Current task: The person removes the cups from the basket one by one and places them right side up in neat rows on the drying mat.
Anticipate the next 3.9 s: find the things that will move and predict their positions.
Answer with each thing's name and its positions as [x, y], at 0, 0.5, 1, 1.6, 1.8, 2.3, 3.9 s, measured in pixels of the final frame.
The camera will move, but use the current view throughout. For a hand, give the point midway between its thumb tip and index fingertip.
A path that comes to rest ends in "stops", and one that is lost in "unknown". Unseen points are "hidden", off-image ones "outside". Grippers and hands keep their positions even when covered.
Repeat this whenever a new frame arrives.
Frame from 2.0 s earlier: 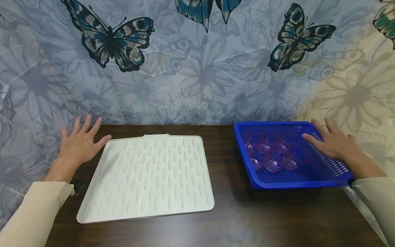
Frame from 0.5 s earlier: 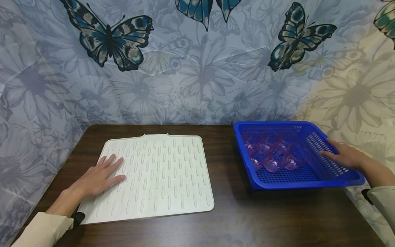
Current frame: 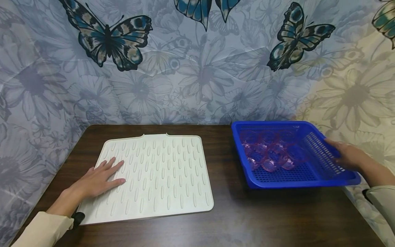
blue plastic basket: [286, 154] [280, 154] [268, 153] [261, 153] stops
clear pink cup: [287, 158] [282, 157] [269, 156] [263, 156] stops
clear pink cup: [278, 143] [273, 142] [263, 141] [256, 141] stops
clear pink cup: [268, 159] [262, 158] [250, 157] [244, 157] stops
clear pink cup: [260, 143] [254, 142] [245, 141] [239, 141] stops
clear pink cup: [250, 159] [244, 157] [231, 156] [225, 156] stops

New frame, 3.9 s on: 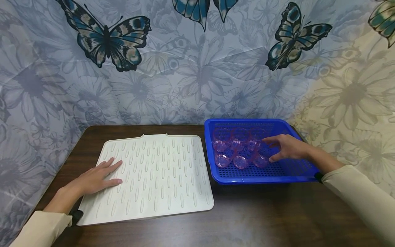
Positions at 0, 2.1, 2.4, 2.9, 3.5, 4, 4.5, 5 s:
clear pink cup: [263, 156] [210, 138] [199, 146] [192, 161] [189, 171] [191, 171] stops
right hand: [271, 151] [215, 135] [203, 144] [196, 158] [192, 169] [194, 169] [196, 167] [221, 134]

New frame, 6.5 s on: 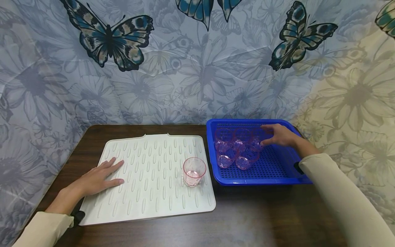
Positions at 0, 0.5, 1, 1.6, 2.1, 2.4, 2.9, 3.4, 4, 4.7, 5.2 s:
clear pink cup: [258, 141] [261, 133] [259, 122] [235, 118] [210, 118] [198, 123] [190, 135] [188, 140] stops
right hand: [266, 135] [270, 126] [267, 116] [242, 112] [215, 113] [203, 118] [194, 131] [192, 136] [191, 138] [202, 127] [235, 136]

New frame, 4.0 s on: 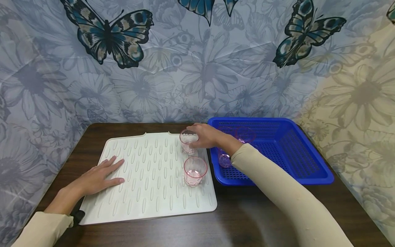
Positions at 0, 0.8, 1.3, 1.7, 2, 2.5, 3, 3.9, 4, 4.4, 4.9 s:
clear pink cup: [248, 161] [248, 161] [248, 161] [248, 161] [248, 161] [248, 161] [249, 160] [242, 136] [237, 132] [211, 133] [181, 144]
right hand: [193, 137] [203, 126] [237, 136] [252, 146] [255, 150] [256, 155] [255, 155] [246, 128] [242, 126] [216, 127] [184, 141]

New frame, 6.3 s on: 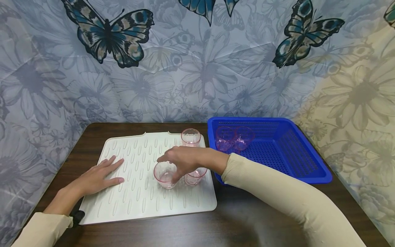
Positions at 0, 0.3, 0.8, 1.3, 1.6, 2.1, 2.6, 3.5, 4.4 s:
clear pink cup: [243, 139] [243, 139] [243, 139] [243, 139] [243, 139] [243, 139] [245, 138] [239, 120] [192, 115]
right hand: [169, 173] [170, 170] [198, 141] [240, 127] [250, 132] [251, 134] [250, 133] [244, 113] [196, 109]

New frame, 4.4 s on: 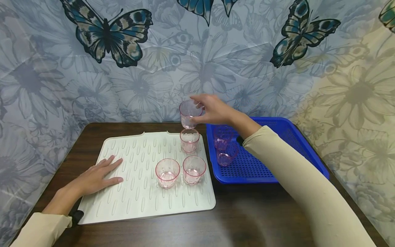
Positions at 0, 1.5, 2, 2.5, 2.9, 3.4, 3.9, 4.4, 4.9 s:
clear pink cup: [190, 114] [165, 141] [167, 141] stops
right hand: [195, 109] [168, 136] [170, 134] [179, 122] [208, 129] [232, 142] [236, 149] [232, 151] [234, 145]

